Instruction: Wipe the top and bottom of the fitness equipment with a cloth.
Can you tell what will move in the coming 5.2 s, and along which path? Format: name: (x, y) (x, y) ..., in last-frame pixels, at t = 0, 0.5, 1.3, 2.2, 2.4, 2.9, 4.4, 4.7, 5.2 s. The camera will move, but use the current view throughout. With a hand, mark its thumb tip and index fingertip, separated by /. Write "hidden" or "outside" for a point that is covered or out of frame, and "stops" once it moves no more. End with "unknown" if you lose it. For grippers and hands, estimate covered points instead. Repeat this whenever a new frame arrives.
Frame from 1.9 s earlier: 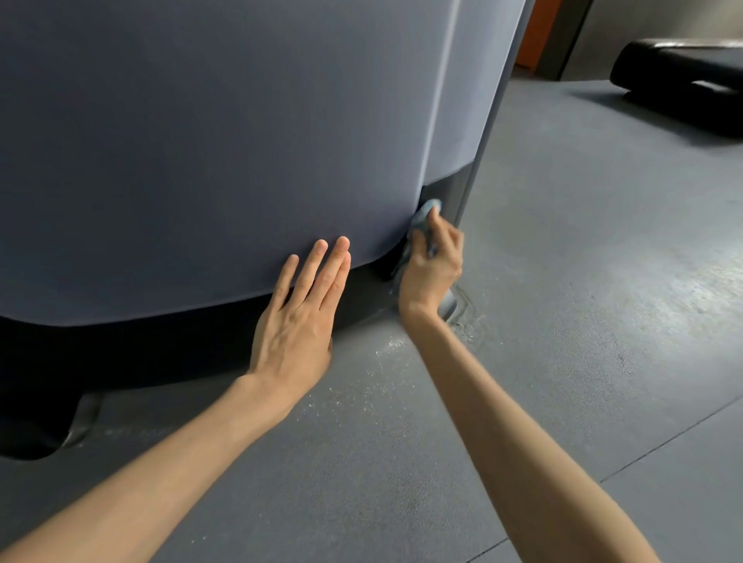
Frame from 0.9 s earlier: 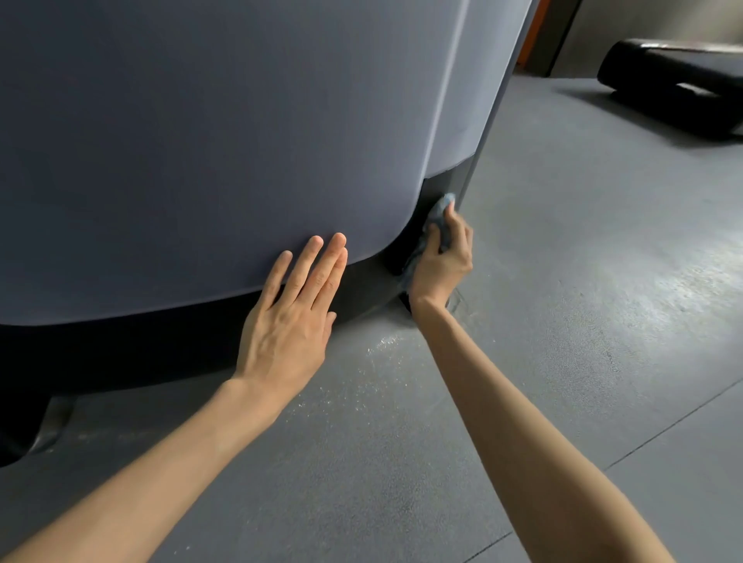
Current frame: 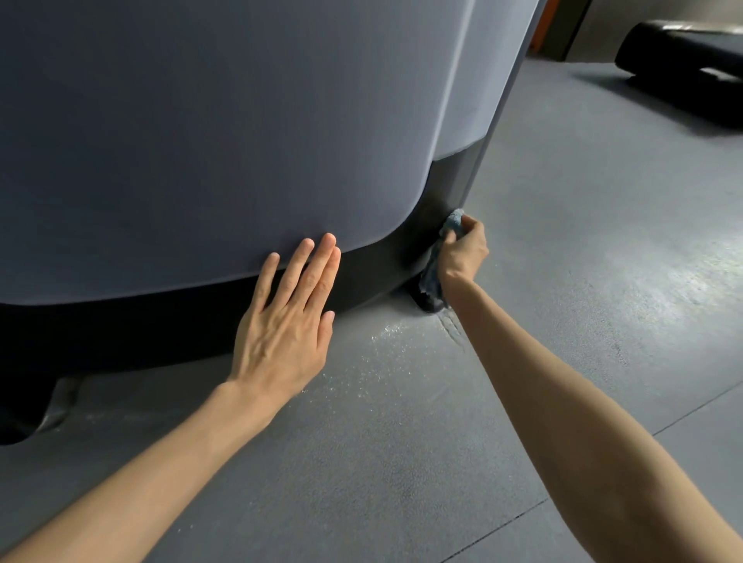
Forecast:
blue cleaning cloth: (441, 250) (371, 328) (376, 290) (111, 319) (156, 324) (49, 351) hidden (148, 324) (198, 306)
left hand: (325, 304)/(328, 241) (336, 307)/(330, 243) (257, 333)/(236, 273) outside outside outside outside (55, 360)/(30, 306) (136, 356)/(106, 299)
right hand: (455, 232)/(462, 222) (392, 294)/(400, 288) (384, 260)/(390, 255) (161, 313)/(120, 322) (218, 310)/(151, 334) (124, 348)/(48, 362) (285, 318)/(265, 327) (191, 316)/(156, 330) (239, 307)/(201, 309)

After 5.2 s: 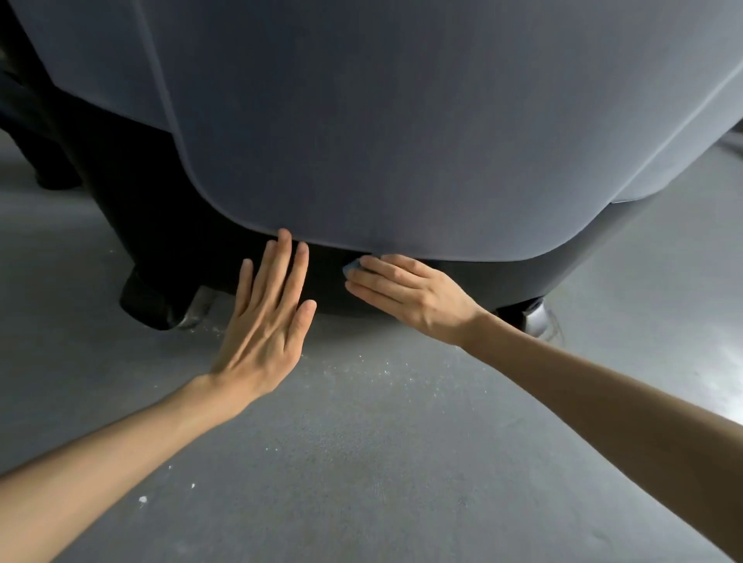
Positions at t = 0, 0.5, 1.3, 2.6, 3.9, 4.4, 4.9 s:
blue cleaning cloth: (354, 269) (487, 284) (527, 292) (437, 333) (413, 328) (431, 282) (454, 291)
left hand: (308, 295)/(298, 242) (326, 297)/(310, 239) (350, 296)/(348, 239) (353, 293)/(345, 237) (356, 295)/(350, 238) (320, 285)/(314, 230) (299, 281)/(294, 226)
right hand: (386, 281)/(356, 273) (503, 328)/(488, 275) (544, 295)/(554, 265) (453, 339)/(460, 316) (420, 336)/(421, 322) (430, 306)/(437, 283) (453, 294)/(468, 275)

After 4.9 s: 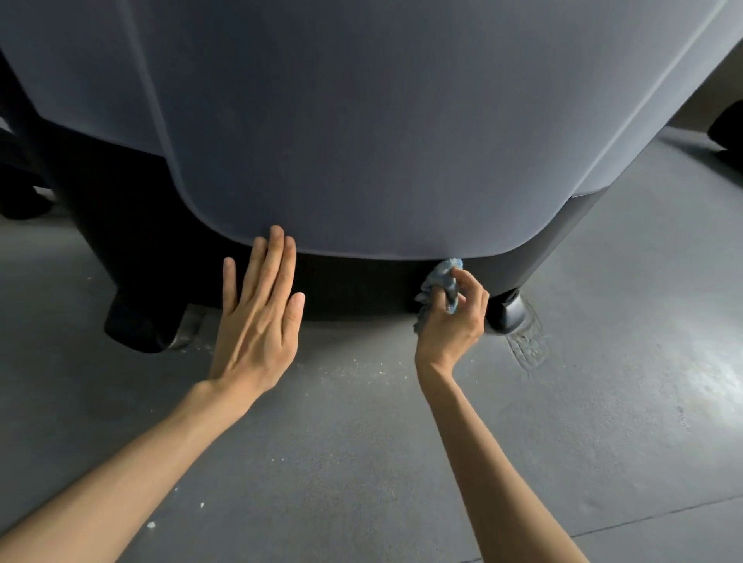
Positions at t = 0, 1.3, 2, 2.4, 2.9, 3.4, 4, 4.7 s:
blue cleaning cloth: (439, 288) (375, 320) (413, 311) (505, 284) (419, 334) (498, 308) (569, 234) (472, 278)
left hand: (295, 289)/(285, 238) (267, 301)/(256, 249) (328, 305)/(324, 257) (364, 307)/(361, 258) (381, 304)/(371, 255) (396, 307)/(389, 259) (401, 306)/(395, 258) (377, 312)/(374, 263)
right hand: (438, 291)/(450, 272) (346, 335)/(325, 321) (389, 324)/(362, 311) (515, 300)/(517, 273) (437, 339)/(441, 324) (513, 312)/(515, 294) (573, 240)/(590, 214) (475, 280)/(486, 266)

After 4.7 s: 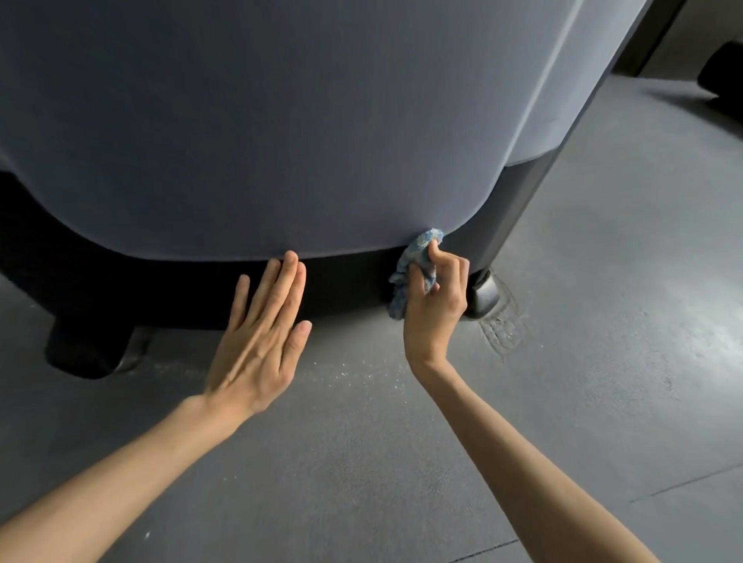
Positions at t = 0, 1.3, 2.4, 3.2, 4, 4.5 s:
blue cleaning cloth: (413, 267) outside (67, 345) (52, 337) (81, 340) (80, 378)
left hand: (303, 316)/(296, 262) outside outside outside outside outside
right hand: (417, 269)/(426, 252) (43, 232)/outside (109, 351)/(55, 323) (76, 353)/(67, 333) (45, 329)/(59, 329) (39, 323)/(53, 323)

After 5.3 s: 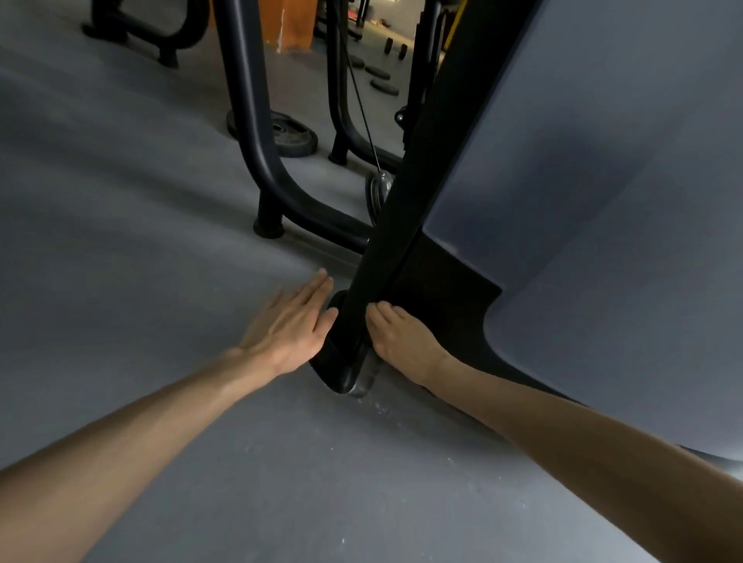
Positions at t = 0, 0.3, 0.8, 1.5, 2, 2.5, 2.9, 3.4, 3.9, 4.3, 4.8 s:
blue cleaning cloth: hidden hidden (436, 349) (529, 250) outside hidden hidden hidden hidden hidden hidden
left hand: (332, 304)/(328, 270) (342, 288)/(339, 253) (359, 273)/(362, 250) (430, 124)/(436, 121) outside unknown
right hand: (394, 350)/(372, 316) (432, 300)/(419, 261) (376, 339)/(348, 318) (446, 255)/(423, 214) outside unknown

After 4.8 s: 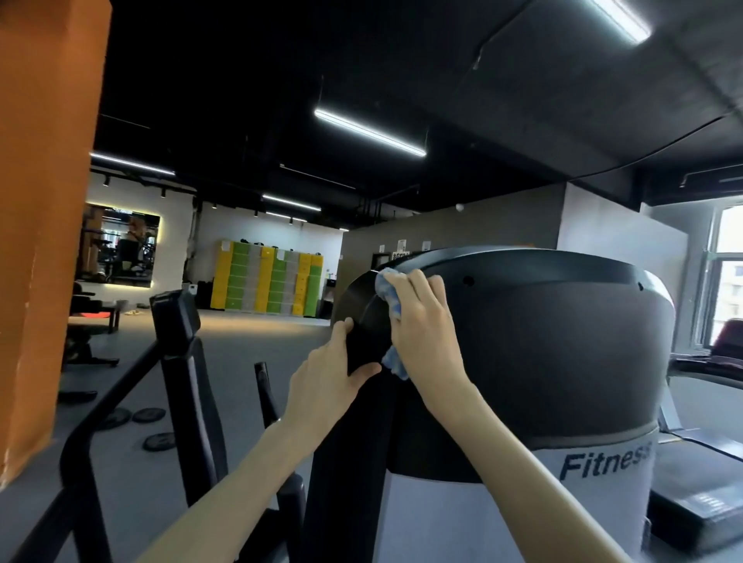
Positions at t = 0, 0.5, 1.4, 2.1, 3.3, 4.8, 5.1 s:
blue cleaning cloth: (384, 307) (387, 310) (409, 303) (408, 430) (623, 322) (680, 339) (672, 333)
left hand: (378, 359)/(349, 312) (377, 364)/(351, 316) (372, 369)/(349, 316) (377, 370)/(350, 318) (549, 357)/(555, 312) (679, 342)/(666, 322) (664, 343)/(665, 323)

